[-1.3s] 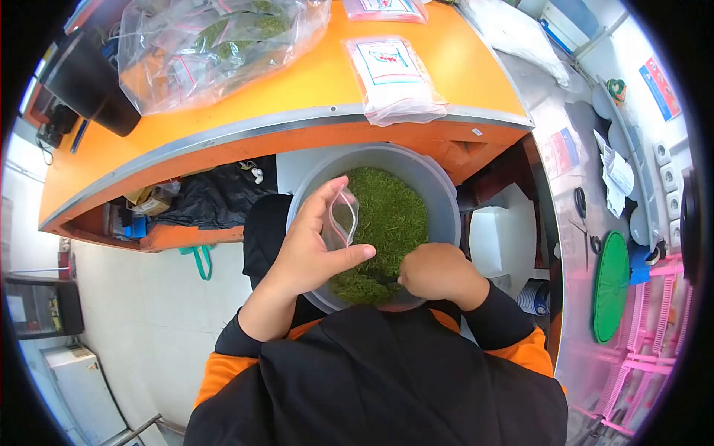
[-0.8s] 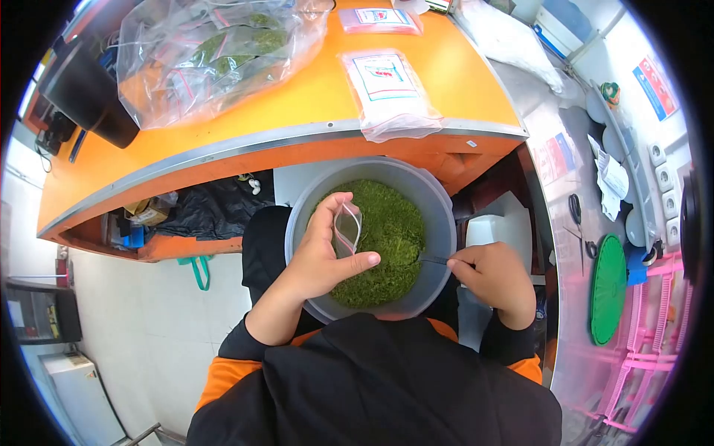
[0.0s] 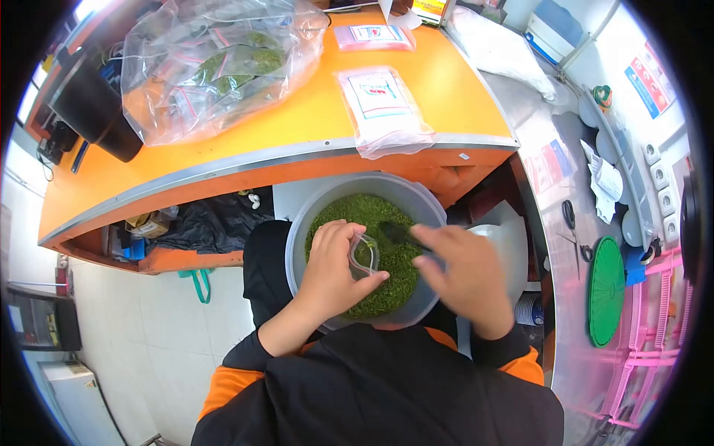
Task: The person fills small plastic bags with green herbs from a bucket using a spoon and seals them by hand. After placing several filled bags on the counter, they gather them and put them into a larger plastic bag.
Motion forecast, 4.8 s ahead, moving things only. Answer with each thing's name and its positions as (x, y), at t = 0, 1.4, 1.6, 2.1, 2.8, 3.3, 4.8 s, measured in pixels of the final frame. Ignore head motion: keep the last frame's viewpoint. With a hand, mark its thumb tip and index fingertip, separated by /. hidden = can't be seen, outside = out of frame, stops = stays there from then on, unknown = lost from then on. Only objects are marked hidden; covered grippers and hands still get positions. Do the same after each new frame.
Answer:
black spoon: (415, 242) (386, 294) (386, 294) (386, 294) (386, 294) (386, 294) (348, 260)
small clear zip bag: (363, 256) (353, 251) (274, 100) hidden hidden hidden hidden
small clear zip bag: hidden hidden hidden hidden (391, 248) (370, 289) (276, 261)
left hand: (379, 276)/(362, 228) (349, 241)/(352, 235) (197, 75)/(199, 81) (349, 194)/(340, 147) (379, 259)/(373, 262) (376, 286)/(363, 285) (286, 297)/(294, 222)
right hand: (422, 258)/(421, 246) (408, 209)/(405, 200) (409, 159)/(407, 145) (418, 155)/(426, 151) (420, 223)/(437, 224) (375, 277)/(380, 283) (364, 284)/(360, 271)

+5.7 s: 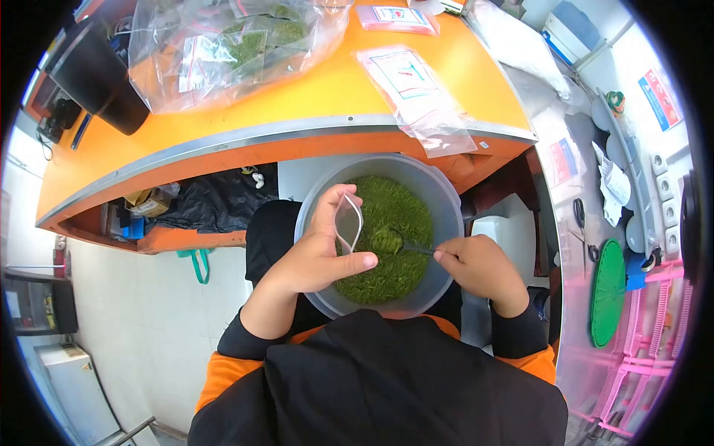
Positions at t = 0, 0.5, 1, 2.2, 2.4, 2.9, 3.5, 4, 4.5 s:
black spoon: (415, 248) (419, 228) hidden (372, 222) (372, 222) (372, 222) (372, 222) (372, 222) (369, 232)
small clear zip bag: (347, 225) (368, 237) (389, 232) hidden hidden hidden hidden hidden hidden
small clear zip bag: hidden hidden hidden (467, 149) (409, 236) (393, 237) (380, 260) (365, 275) (247, 249)
left hand: (373, 261)/(353, 186) (396, 258)/(372, 209) (399, 259)/(381, 203) (209, 24)/outside (375, 248)/(366, 160) (391, 279)/(377, 269) (371, 272)/(363, 269) (369, 303)/(387, 262) (218, 256)/(279, 198)
right hand: (442, 254)/(441, 257) (458, 241)/(457, 233) (406, 247)/(405, 236) (466, 169)/(477, 157) (443, 246)/(459, 250) (398, 270)/(401, 267) (392, 288)/(391, 278) (379, 306)/(373, 296) (385, 264)/(384, 254)

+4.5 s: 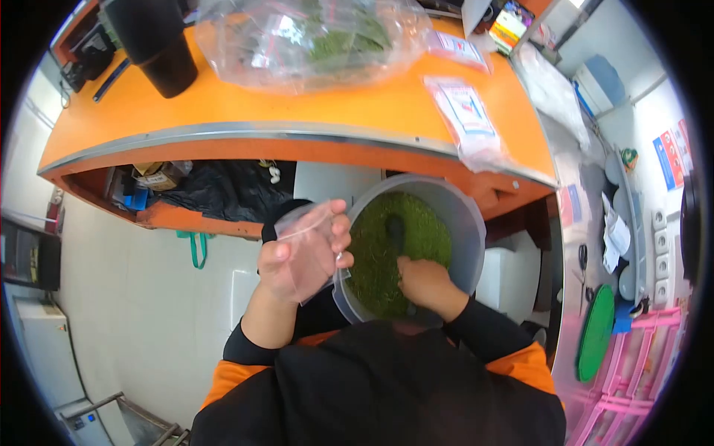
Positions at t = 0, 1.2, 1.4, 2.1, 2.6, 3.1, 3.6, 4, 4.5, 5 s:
black spoon: (398, 248) (433, 266) (458, 267) (503, 244) (481, 308) stops
small clear zip bag: (306, 248) (376, 248) (394, 240) (412, 250) (418, 259) (434, 275) outside hidden hidden hidden
small clear zip bag: hidden hidden hidden hidden hidden hidden hidden hidden (537, 200) (522, 230)
large clear plastic bag of herb packets: (312, 39) (312, 39) (312, 39) (312, 39) (312, 39) (312, 39) (312, 39) (307, 25) (303, 23) (306, 14)
left hand: (276, 250)/(343, 201) (396, 301)/(389, 202) (414, 285)/(404, 203) (425, 276)/(416, 225) (425, 276)/(429, 236) (431, 273)/(432, 267) outside (354, 74)/(348, 35) (362, 83)/(342, 80) outside
right hand: (407, 279)/(406, 270) (456, 275)/(450, 271) (473, 279)/(468, 272) (487, 257)/(492, 247) (442, 270)/(441, 266) (439, 277)/(438, 267) (493, 170)/(495, 156) (489, 170)/(500, 169) (548, 195)/(546, 216) (539, 224)/(536, 242)

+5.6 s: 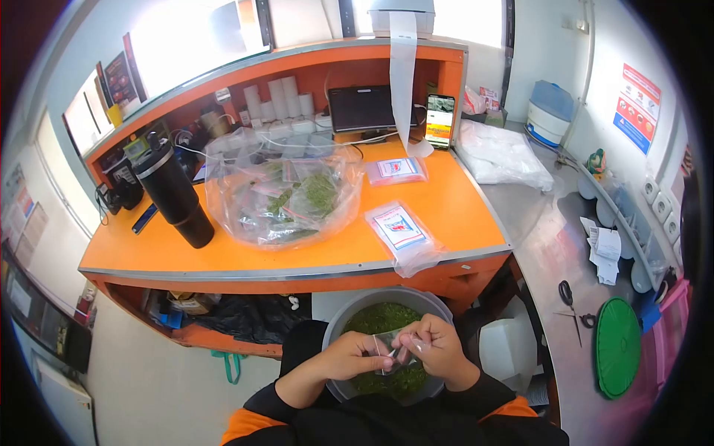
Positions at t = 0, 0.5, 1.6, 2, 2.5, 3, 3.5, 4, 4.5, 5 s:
black spoon: (379, 365) (379, 365) (379, 365) (369, 347) (379, 365) (392, 376) (419, 343) (412, 330) (384, 380) hidden
small clear zip bag: (389, 349) (387, 357) (317, 337) (292, 338) (330, 338) (356, 333) (362, 332) (378, 340) (382, 335) (392, 347)
left hand: (387, 368)/(388, 364) (393, 380)/(380, 378) (307, 350)/(332, 319) (261, 322)/(308, 309) (335, 355)/(343, 313) (371, 352)/(360, 306) (379, 351)/(367, 308) (393, 357)/(383, 322) (395, 358)/(371, 305) (380, 347)/(375, 346)
right hand: (405, 339)/(422, 343) (391, 371)/(391, 377) (384, 356)/(381, 345) (393, 355)/(390, 353) (404, 367)/(406, 366) (412, 382)/(415, 381) (441, 347)/(442, 345) (439, 336)/(440, 331) (393, 348)/(391, 342) (408, 339)/(408, 334)

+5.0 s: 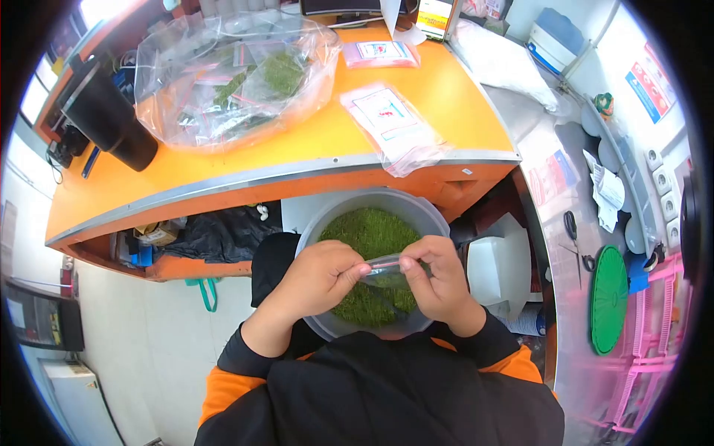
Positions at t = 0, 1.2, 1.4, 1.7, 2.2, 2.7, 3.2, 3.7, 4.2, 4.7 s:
black spoon: hidden hidden hidden hidden hidden hidden (352, 275) (358, 265) (377, 278) (398, 255)
small clear zip bag: hidden (400, 250) (390, 264) (385, 273) (367, 273) (359, 290) (290, 273) (280, 285) (310, 269) (355, 262)
left hand: (368, 274)/(360, 272) (388, 279)/(391, 236) (383, 293)/(385, 290) (385, 303)/(368, 297) (359, 276)/(350, 279) (370, 301)/(375, 269) (312, 308)/(305, 241) (303, 331)/(297, 251) (340, 306)/(320, 233) (377, 284)/(357, 238)
right hand: (404, 263)/(405, 257) (410, 260)/(435, 265) (401, 267)/(418, 263) (388, 276)/(400, 264) (383, 292)/(386, 285) (371, 319)/(368, 307) (380, 294)/(379, 288) (382, 271)/(380, 262) (410, 274)/(407, 271) (431, 266)/(433, 258)

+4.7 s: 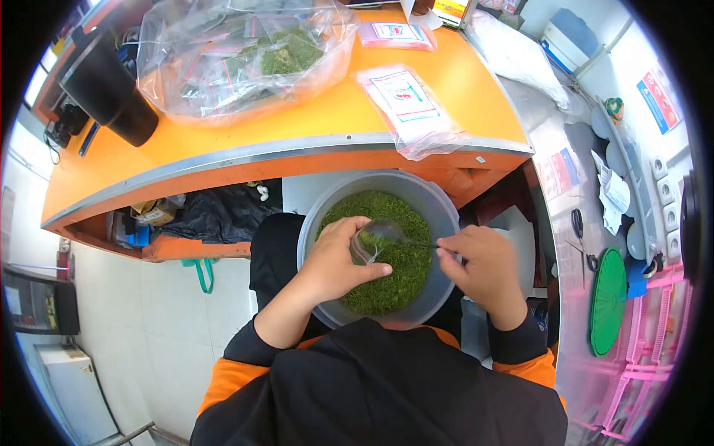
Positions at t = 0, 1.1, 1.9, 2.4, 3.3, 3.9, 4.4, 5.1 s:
black spoon: (413, 241) (388, 295) (388, 295) (388, 295) (388, 295) (388, 295) hidden hidden
small clear zip bag: (365, 246) (382, 251) (386, 242) (392, 260) hidden hidden hidden hidden
small clear zip bag: hidden hidden hidden hidden hidden (430, 177) (382, 244) (367, 267)
left hand: (387, 270)/(367, 221) (382, 272)/(383, 218) (365, 248)/(369, 222) (385, 264)/(377, 264) (213, 48)/(171, 13) (398, 245)/(398, 213) (381, 282)/(369, 277) (362, 276)/(353, 274)
right hand: (444, 254)/(446, 245) (400, 262)/(400, 256) (413, 244)/(419, 230) (403, 251)/(396, 250) (446, 153)/(446, 135) (436, 203)/(453, 206) (397, 251)/(407, 250) (381, 293)/(385, 286)

